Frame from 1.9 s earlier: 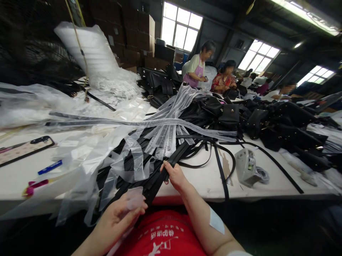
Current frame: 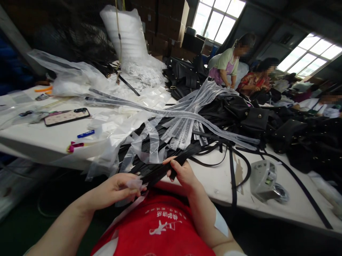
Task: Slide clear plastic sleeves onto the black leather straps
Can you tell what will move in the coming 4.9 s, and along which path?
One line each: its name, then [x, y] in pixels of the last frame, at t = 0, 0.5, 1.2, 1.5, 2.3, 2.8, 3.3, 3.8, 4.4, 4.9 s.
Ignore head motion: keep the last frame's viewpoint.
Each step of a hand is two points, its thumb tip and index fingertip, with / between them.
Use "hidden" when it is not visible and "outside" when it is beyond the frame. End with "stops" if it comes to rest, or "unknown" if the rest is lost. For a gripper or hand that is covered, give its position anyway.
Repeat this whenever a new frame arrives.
black leather strap: [181, 159] [167, 151] [196, 166] [194, 165] [190, 163] [189, 165] [189, 165] [182, 167] [162, 168] [164, 172]
clear plastic sleeve: [134, 186] [138, 170] [148, 181] [144, 181] [144, 184] [145, 189] [146, 192] [138, 198] [143, 186] [145, 195]
left hand: [140, 191]/[141, 199] [146, 171]/[146, 177] [151, 187]/[148, 194] [149, 189]/[146, 195] [148, 191]/[147, 199] [151, 200]/[146, 203] [151, 203]/[146, 206] [149, 181]/[153, 195] [151, 170]/[148, 183] [159, 175]/[159, 187]
right hand: [171, 160]/[163, 163] [159, 162]/[153, 165] [187, 161]/[176, 171] [182, 162]/[173, 171] [181, 159]/[176, 170] [177, 163]/[174, 176] [179, 161]/[175, 172] [179, 160]/[176, 173] [162, 164]/[165, 179] [170, 163]/[167, 169]

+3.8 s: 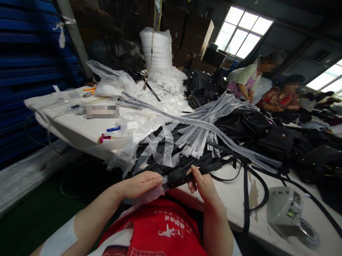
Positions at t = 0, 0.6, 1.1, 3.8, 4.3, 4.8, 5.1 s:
black leather strap: [195, 174] [176, 171] [177, 175] [200, 169] [189, 171] [191, 171] [193, 171]
clear plastic sleeve: [152, 194] [157, 184] [157, 193] hidden hidden hidden [171, 185]
left hand: [164, 180]/[165, 194] [166, 170]/[161, 183] [173, 177]/[170, 189] unknown
right hand: [193, 166]/[188, 178] [177, 167]/[177, 182] [184, 167]/[180, 173] [207, 159]/[191, 157] [190, 165]/[172, 160] [197, 164]/[176, 161] [210, 158]/[190, 156]

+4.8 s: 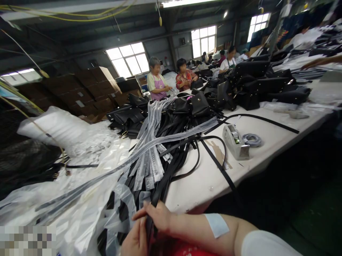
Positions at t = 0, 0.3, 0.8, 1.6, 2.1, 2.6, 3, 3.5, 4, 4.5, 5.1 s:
black leather strap: [152, 206] [157, 203] [151, 186] [140, 164] [136, 171] [137, 176] [142, 183] [134, 188] [136, 187] [129, 191] [128, 187]
clear plastic sleeve: hidden [151, 241] [144, 243] [142, 177] [137, 177] [138, 178] [143, 185] [137, 189] [138, 188] [131, 191] [130, 187]
right hand: [147, 199]/[134, 216] [151, 183]/[142, 196] [136, 167]/[133, 175] [60, 140]/[77, 154] [42, 124]/[69, 134] [51, 84]/[76, 101] [63, 111]/[78, 120] [96, 167]/[106, 167] [102, 150]/[107, 156] [104, 158]/[110, 164] [104, 149]/[107, 151]

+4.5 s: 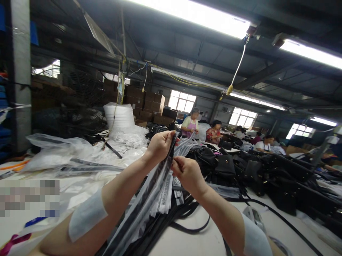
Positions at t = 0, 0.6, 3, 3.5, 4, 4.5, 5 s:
black leather strap: [143, 199] [143, 195] [163, 173] [153, 171] stops
clear plastic sleeve: [144, 201] [144, 197] [163, 173] [153, 171] stops
clear plastic sleeve: [127, 209] [127, 209] [127, 209] [127, 209] [127, 209] [127, 209] [125, 221]
left hand: [176, 131]/[178, 142] [174, 131]/[172, 142] [119, 175]/[124, 166] [121, 238]/[121, 218] [120, 246]/[123, 222] [119, 236]/[122, 220] [116, 209]/[112, 202]
right hand: [173, 163]/[171, 169] [177, 158]/[173, 159] unknown

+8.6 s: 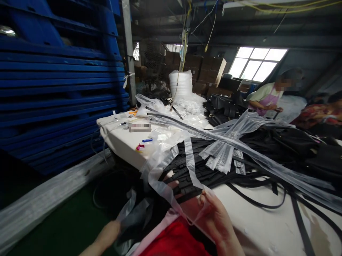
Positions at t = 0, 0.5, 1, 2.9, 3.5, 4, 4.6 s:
clear plastic sleeve: [174, 201] [158, 207] [160, 215] [167, 219] [178, 199] [167, 207] [166, 201]
right hand: [206, 193]/[203, 192] [169, 206]/[162, 205] [177, 208]/[165, 199] [171, 213]/[171, 215] [186, 200]/[181, 203] [188, 202]/[187, 205] [180, 206]/[181, 207]

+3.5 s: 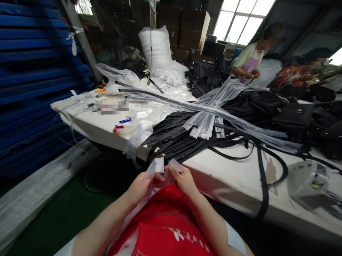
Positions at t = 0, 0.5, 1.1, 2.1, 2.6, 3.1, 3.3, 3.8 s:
clear plastic sleeve: [162, 169] [153, 177] [151, 172] [148, 173] [147, 184] [158, 177] [151, 177] [153, 182]
right hand: [169, 167]/[167, 171] [172, 169]/[172, 171] [165, 173]/[167, 174] [160, 179]/[165, 182] [157, 190]/[157, 191] [180, 163]/[165, 160] [179, 164]/[168, 160] [151, 191]/[151, 189]

